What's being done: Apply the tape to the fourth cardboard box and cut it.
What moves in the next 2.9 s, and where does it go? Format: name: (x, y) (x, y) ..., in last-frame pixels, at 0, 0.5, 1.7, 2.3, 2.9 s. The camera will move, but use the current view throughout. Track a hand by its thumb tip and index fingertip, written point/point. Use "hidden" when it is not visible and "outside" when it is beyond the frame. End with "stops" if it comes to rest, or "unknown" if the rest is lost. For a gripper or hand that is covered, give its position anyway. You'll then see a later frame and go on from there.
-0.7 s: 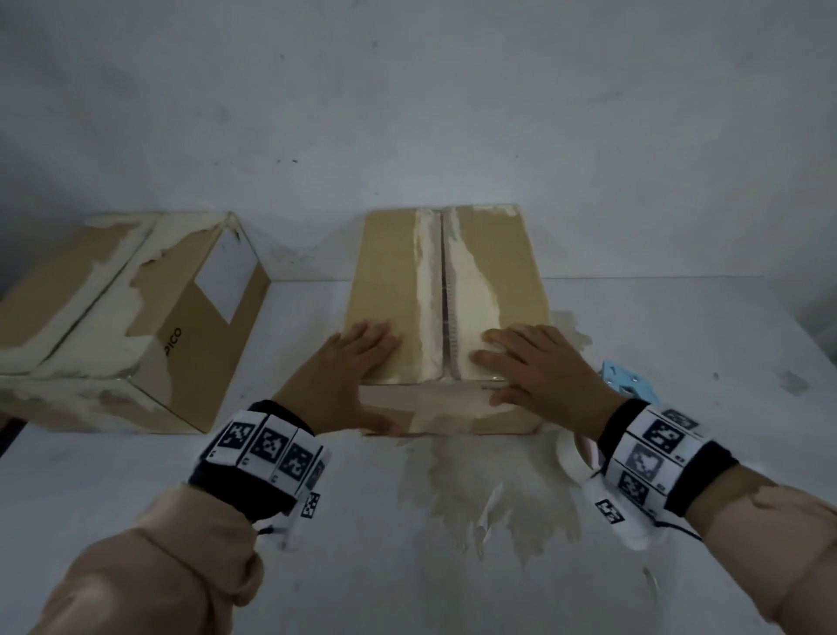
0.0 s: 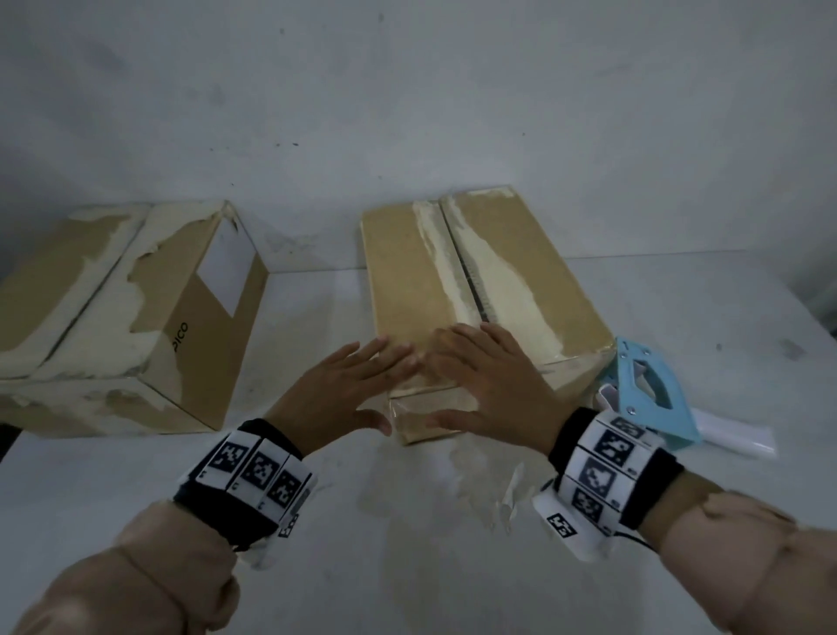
cardboard box with torn center seam: (481, 308) (474, 307) (475, 313) (473, 306) (401, 323)
left hand: (392, 427)/(419, 344) (411, 392)/(415, 356) (411, 409)/(415, 357) (453, 356)/(411, 306) (403, 341)/(343, 312)
right hand: (425, 410)/(426, 354) (420, 410)/(424, 354) (439, 395)/(445, 343) (517, 321)/(532, 308) (449, 376)/(476, 305)

